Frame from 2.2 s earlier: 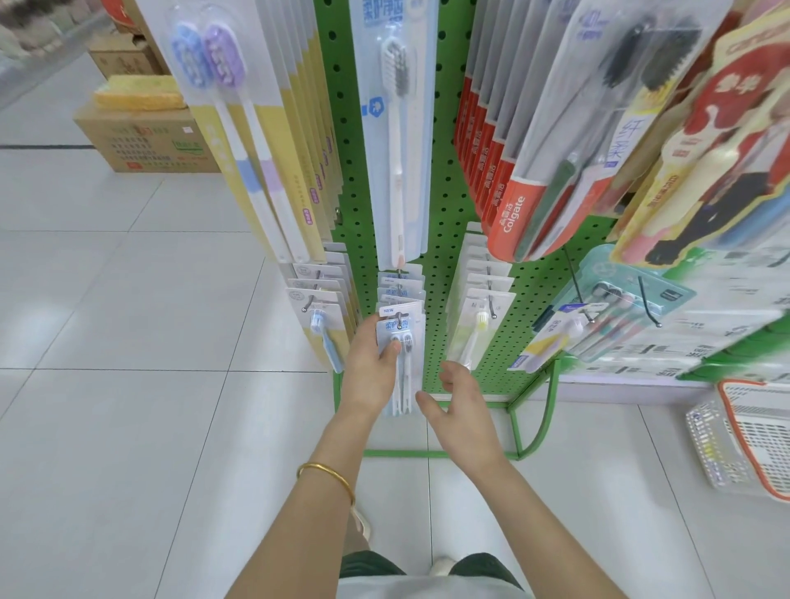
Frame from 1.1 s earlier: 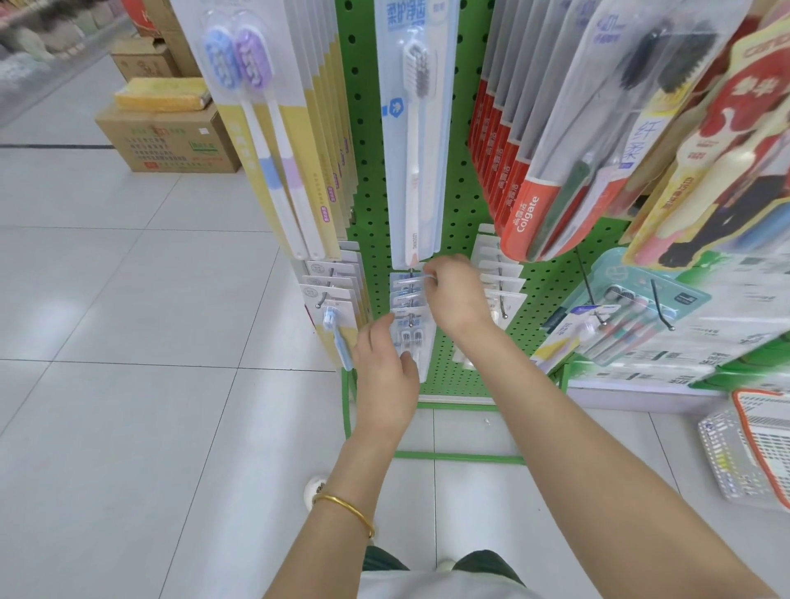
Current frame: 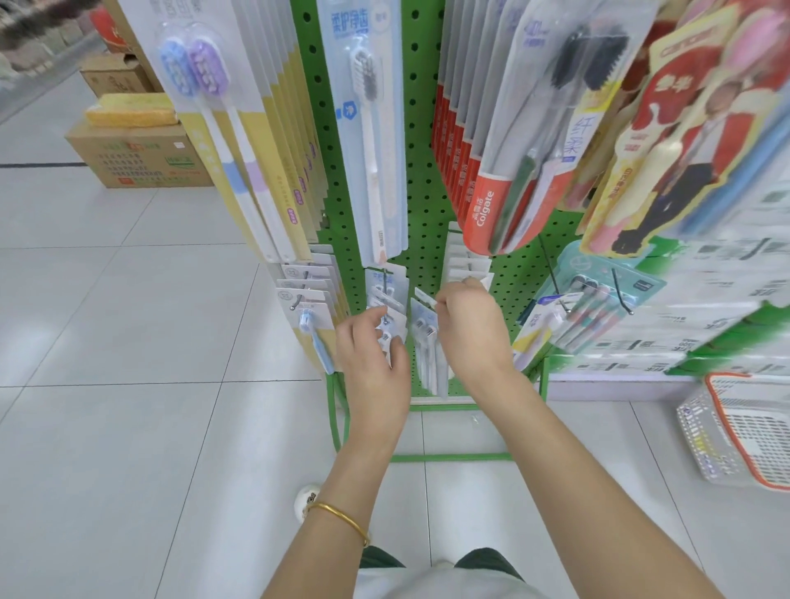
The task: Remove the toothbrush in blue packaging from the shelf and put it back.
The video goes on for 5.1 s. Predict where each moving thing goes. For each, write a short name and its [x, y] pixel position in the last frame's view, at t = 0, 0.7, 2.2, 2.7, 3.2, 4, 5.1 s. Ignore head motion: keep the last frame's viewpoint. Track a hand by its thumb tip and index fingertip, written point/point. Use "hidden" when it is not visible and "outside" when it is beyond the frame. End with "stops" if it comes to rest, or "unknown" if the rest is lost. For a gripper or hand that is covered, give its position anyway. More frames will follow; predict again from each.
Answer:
light blue twin toothbrush pack: [390, 333] [402, 352] [402, 352] [402, 352] [402, 352] [402, 352] hidden
light blue twin toothbrush pack: [428, 346] [498, 407] [606, 369] [575, 370] [509, 400] [447, 403] [390, 345]
left hand: [391, 338]/[385, 306] [500, 343]/[506, 345] [518, 417]/[537, 353] [535, 425]/[540, 418] [512, 331]/[514, 330] [428, 328]/[429, 311] [380, 342]/[372, 302]
right hand: [459, 309]/[447, 315] [540, 333]/[537, 337] [660, 352]/[641, 373] [594, 364]/[593, 369] [524, 388]/[527, 396] [432, 409]/[433, 377] [384, 356]/[400, 351]

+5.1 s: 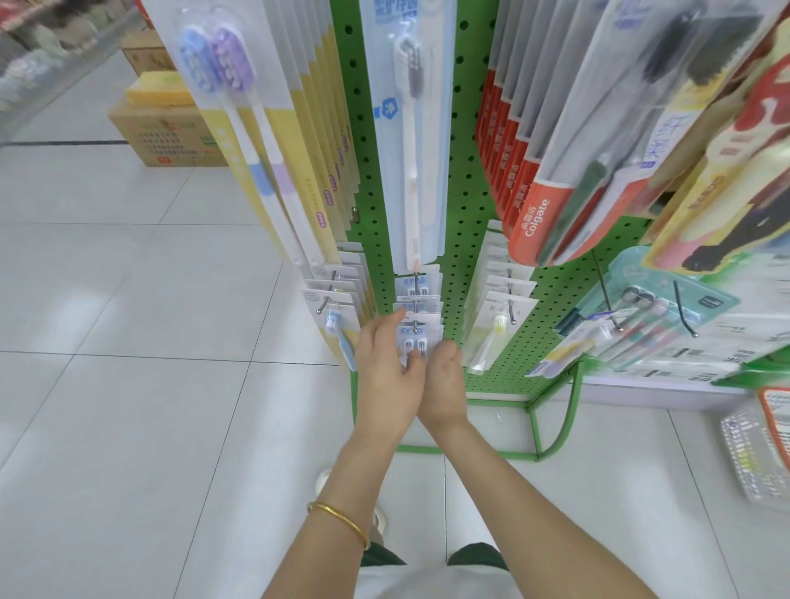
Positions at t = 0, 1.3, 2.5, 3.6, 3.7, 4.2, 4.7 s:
light blue twin toothbrush pack: [418, 352] [427, 362] [431, 352] [438, 389] stops
pair of light blue toothbrush packs: hidden hidden [473, 352] [549, 429] [553, 428] [623, 408] [647, 399]
left hand: [409, 349]/[402, 306] [399, 355]/[402, 324] [421, 358]/[422, 322] [545, 327]/[540, 342] [563, 346]/[553, 339] [593, 483]/[587, 408] [568, 480]/[587, 383]
right hand: [412, 360]/[428, 356] [440, 280]/[427, 281] [516, 339]/[487, 320] [564, 391]/[585, 432] [570, 386]/[603, 427] [656, 384]/[655, 414] [687, 386]/[658, 393]

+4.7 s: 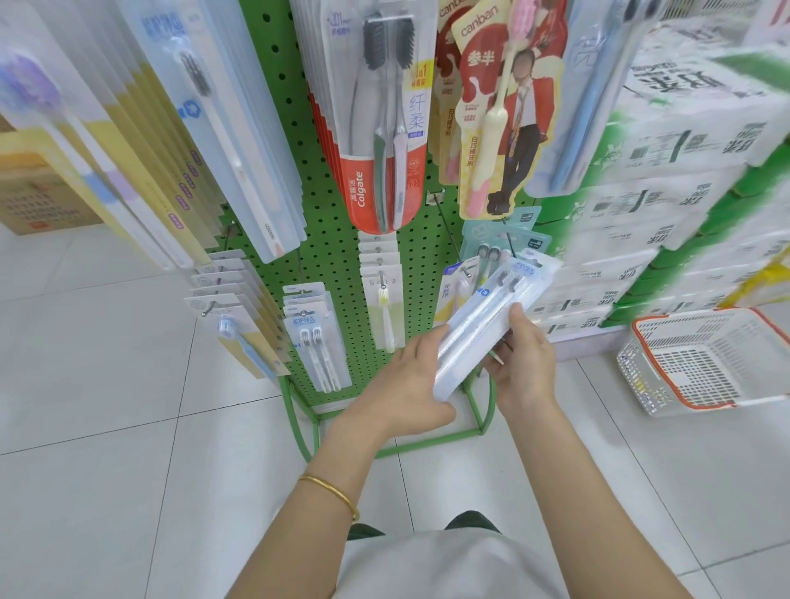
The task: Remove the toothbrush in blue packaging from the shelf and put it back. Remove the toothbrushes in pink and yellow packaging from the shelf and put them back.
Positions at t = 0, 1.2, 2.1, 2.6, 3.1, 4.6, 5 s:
pair of light blue toothbrush packs: [490, 321] [401, 375] [328, 365] [312, 353] [307, 333] [310, 321] [300, 327]
left hand: [448, 404]/[449, 323] [390, 297]/[396, 296] [290, 330]/[287, 319] [297, 339]/[283, 311] [296, 332]/[282, 301] [306, 342]/[289, 300] [290, 361]/[275, 329]
right hand: [514, 303]/[496, 314] [410, 364]/[417, 357] [306, 372]/[345, 354] [306, 361]/[337, 351] [307, 342]/[328, 333] [316, 346]/[335, 322] [331, 359]/[350, 335]

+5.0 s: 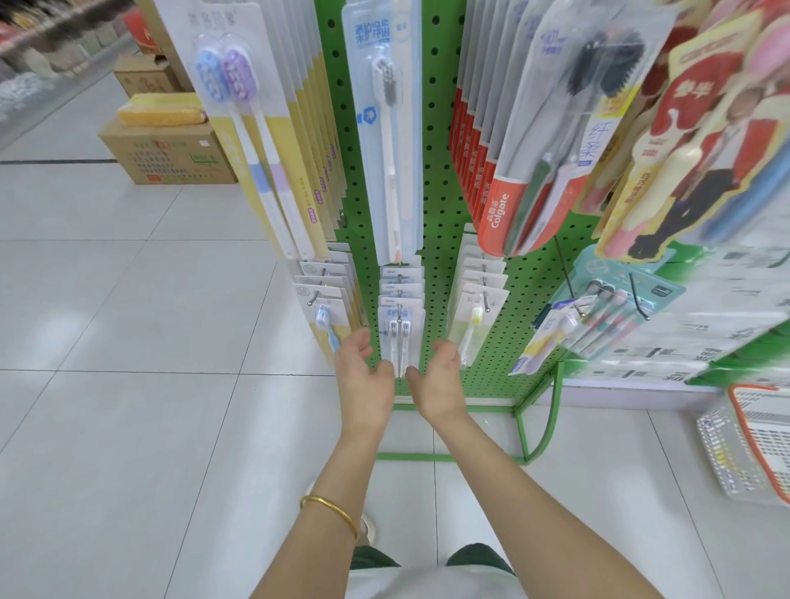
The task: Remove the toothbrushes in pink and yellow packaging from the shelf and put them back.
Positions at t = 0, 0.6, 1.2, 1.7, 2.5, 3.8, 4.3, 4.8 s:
blue toothbrush in yellow-white pack: [328, 330] [328, 330] [328, 330] [314, 363] [384, 413] [398, 425] [337, 409] [334, 361]
left hand: [378, 364]/[368, 328] [308, 372]/[308, 349] [267, 363]/[270, 339] [255, 372]/[260, 344] [382, 435]/[379, 381] [396, 349]/[393, 346] [320, 331]/[325, 332] [275, 306]/[272, 285]
right hand: [412, 368]/[433, 347] [346, 344]/[355, 331] [336, 317]/[352, 299] [339, 327]/[333, 342] [428, 347]/[422, 364] [411, 408]/[409, 395] [329, 412]/[326, 390] [296, 368]/[350, 356]

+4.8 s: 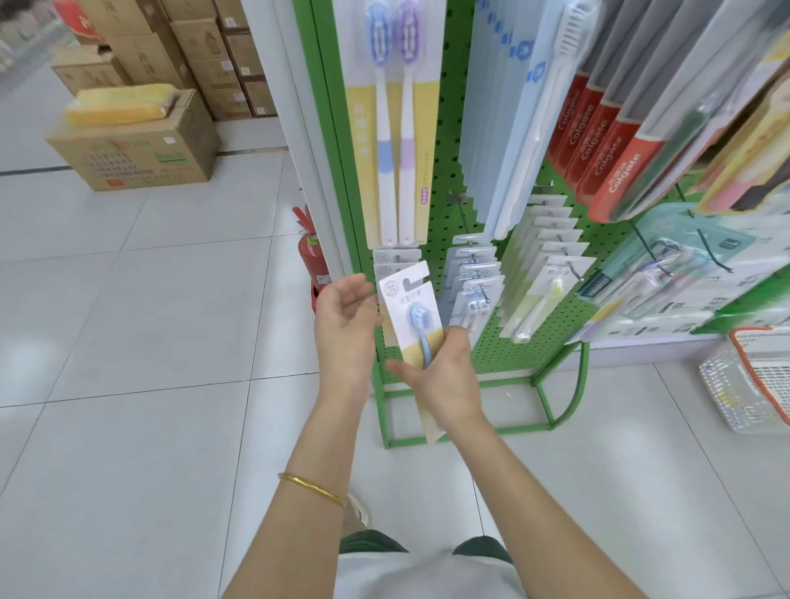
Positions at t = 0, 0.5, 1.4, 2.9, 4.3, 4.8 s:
blue toothbrush in yellow-white pack: [420, 350] [407, 333] [409, 315] stops
pink toothbrush in yellow-white pack: hidden hidden [386, 265] [528, 434] [544, 362] [501, 386]
left hand: [367, 298]/[363, 277] [348, 283]/[353, 261] [376, 260]/[381, 263] [550, 362]/[487, 318] [514, 453]/[525, 430] [513, 401]/[498, 387]
right hand: [384, 361]/[433, 342] [371, 343]/[419, 340] [404, 352]/[445, 323] [554, 403]/[555, 428] [564, 369]/[569, 364] [527, 394]/[525, 381]

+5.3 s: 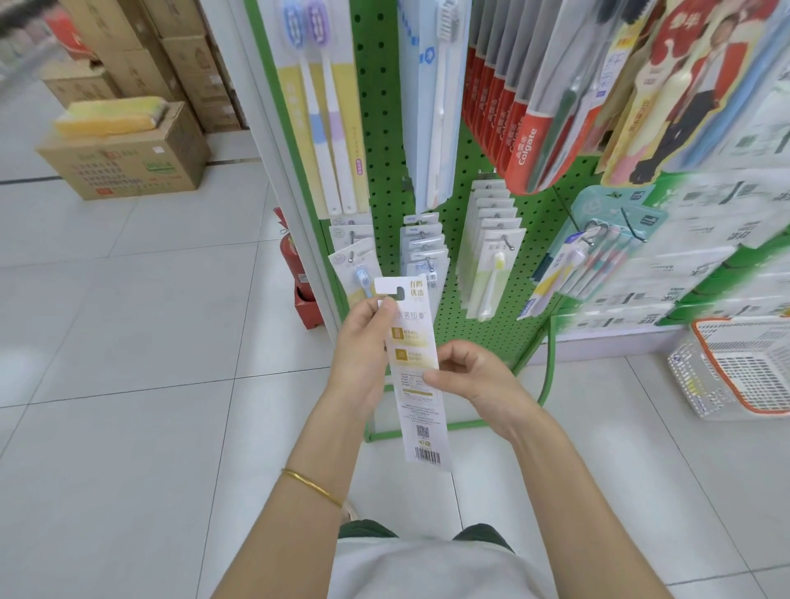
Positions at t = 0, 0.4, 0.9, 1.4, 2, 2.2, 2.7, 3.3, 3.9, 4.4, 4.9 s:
pink toothbrush in yellow-white pack: [415, 371] [384, 361] [370, 322] [358, 305] [359, 294] stops
yellow toothbrush in yellow-white pack: hidden hidden hidden hidden hidden hidden [331, 256] [299, 336] [434, 394] [480, 369] [519, 354]
left hand: [391, 300]/[401, 310] [353, 290]/[367, 291] [342, 282]/[346, 282] [337, 276]/[343, 274] [315, 227]/[324, 224] [331, 227]/[328, 231] [320, 232]/[321, 233] [265, 310]/[270, 307] [407, 299]/[403, 282] [492, 380]/[474, 319] [491, 443]/[491, 350]
right hand: [418, 380]/[429, 366] [369, 386]/[368, 355] [340, 341]/[386, 318] [340, 333]/[387, 298] [351, 314]/[387, 275] [354, 318]/[389, 278] [358, 323]/[393, 284] [362, 346]/[383, 317] [443, 360]/[443, 372] [504, 336]/[497, 343] [549, 338]/[542, 343]

